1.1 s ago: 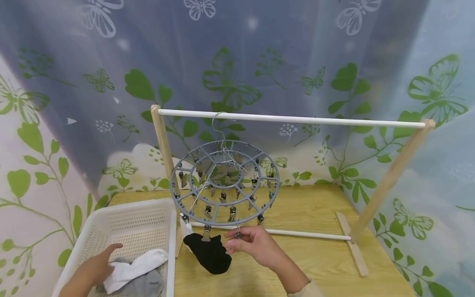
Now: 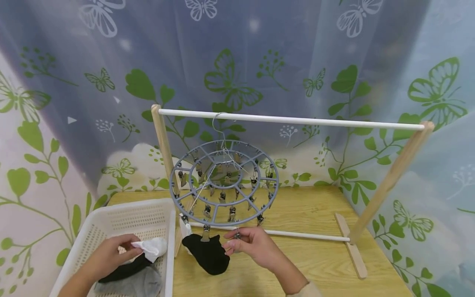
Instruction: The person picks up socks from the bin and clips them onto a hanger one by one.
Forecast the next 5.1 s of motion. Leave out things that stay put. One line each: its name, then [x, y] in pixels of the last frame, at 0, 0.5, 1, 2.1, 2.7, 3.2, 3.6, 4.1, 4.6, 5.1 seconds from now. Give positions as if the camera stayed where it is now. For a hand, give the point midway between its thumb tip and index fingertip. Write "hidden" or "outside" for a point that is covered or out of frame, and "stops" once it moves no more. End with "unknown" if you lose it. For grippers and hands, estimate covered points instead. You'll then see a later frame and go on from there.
white sock: [152, 248] [152, 246] [150, 253] [164, 258] [177, 254] [188, 258] [197, 266] [208, 267] [214, 270] [220, 271]
left hand: [149, 244] [151, 236] [155, 234] [171, 236] [181, 234] [191, 238] [200, 243] [210, 247] [218, 250] [224, 250]

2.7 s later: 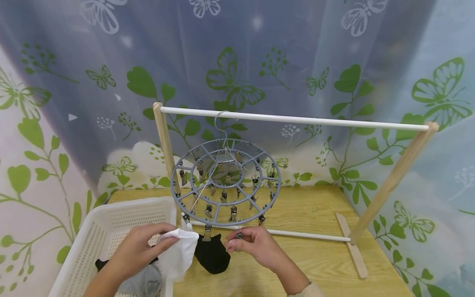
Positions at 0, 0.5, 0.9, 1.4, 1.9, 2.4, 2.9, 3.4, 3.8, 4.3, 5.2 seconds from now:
white sock: [179, 253] [189, 257] [199, 265] [210, 266] [215, 269] [222, 271] [230, 266] [232, 265] [233, 266] [231, 263] [218, 258]
left hand: [182, 233] [192, 238] [201, 243] [212, 246] [219, 249] [226, 249] [231, 249] [232, 244] [232, 243] [230, 240] [215, 238]
right hand: [229, 236] [228, 235] [229, 236] [229, 235] [231, 233] [232, 230] [233, 229] [232, 228] [231, 228] [237, 222] [260, 211]

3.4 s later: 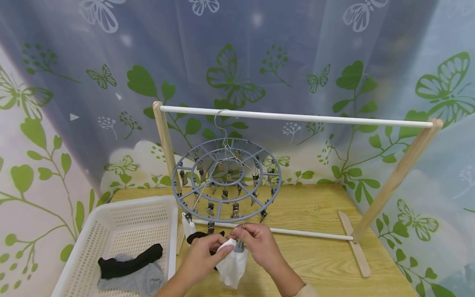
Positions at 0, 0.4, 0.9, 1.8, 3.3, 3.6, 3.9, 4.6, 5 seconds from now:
white sock: [232, 264] [233, 264] [232, 261] [220, 256] [207, 258] [207, 257] [210, 258] [211, 255] [216, 247]
left hand: [233, 243] [232, 242] [230, 239] [216, 237] [202, 237] [203, 237] [204, 239] [205, 239] [199, 236]
right hand: [233, 227] [232, 227] [238, 221] [261, 210] [235, 220] [239, 214] [236, 220] [234, 225] [234, 227]

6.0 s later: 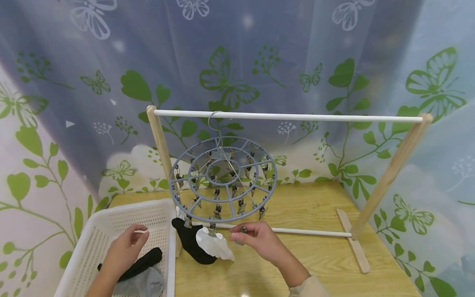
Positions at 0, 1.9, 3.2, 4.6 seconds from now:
black sock: [137, 266] hidden [142, 262] [150, 247]

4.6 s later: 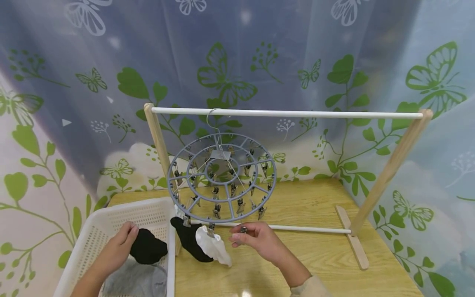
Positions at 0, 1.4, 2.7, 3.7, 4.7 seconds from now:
black sock: [147, 247] [172, 249] [205, 267] [209, 262] [222, 259]
left hand: [143, 226] [175, 235] [204, 245] [212, 240] [225, 240]

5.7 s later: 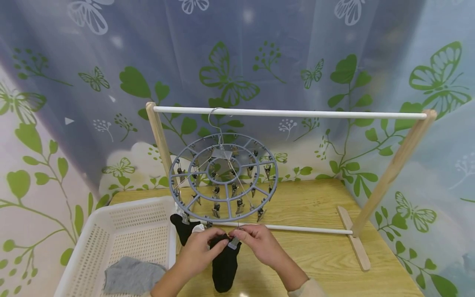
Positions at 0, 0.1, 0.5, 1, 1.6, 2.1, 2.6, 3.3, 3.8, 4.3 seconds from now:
black sock: [224, 264] [224, 262] [230, 263] [226, 253] [216, 251] [211, 252] [208, 252] [195, 248] stops
left hand: [229, 234] [229, 234] [227, 234] [220, 236] [208, 236] [202, 236] [198, 236] [186, 232] [179, 228] [183, 230]
right hand: [233, 228] [232, 229] [233, 228] [241, 228] [253, 215] [249, 211] [239, 210] [231, 218] [228, 222] [228, 226]

